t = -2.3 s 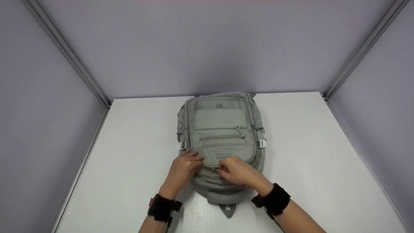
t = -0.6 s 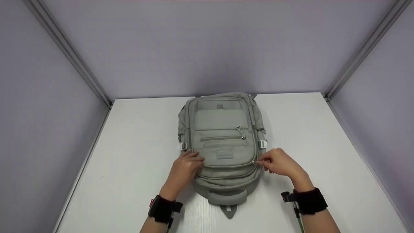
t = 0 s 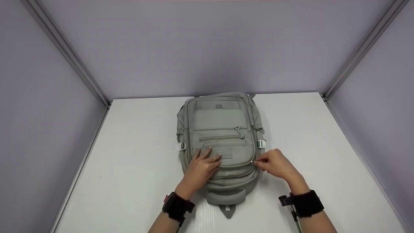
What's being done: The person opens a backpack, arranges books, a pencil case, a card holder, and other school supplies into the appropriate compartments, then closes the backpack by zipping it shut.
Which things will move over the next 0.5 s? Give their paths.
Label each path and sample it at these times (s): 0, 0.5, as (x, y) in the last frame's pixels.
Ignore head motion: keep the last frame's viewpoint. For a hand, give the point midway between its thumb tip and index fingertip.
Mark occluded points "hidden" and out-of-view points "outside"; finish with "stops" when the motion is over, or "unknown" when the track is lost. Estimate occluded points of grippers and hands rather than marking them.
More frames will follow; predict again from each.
right hand: (254, 164) (258, 155)

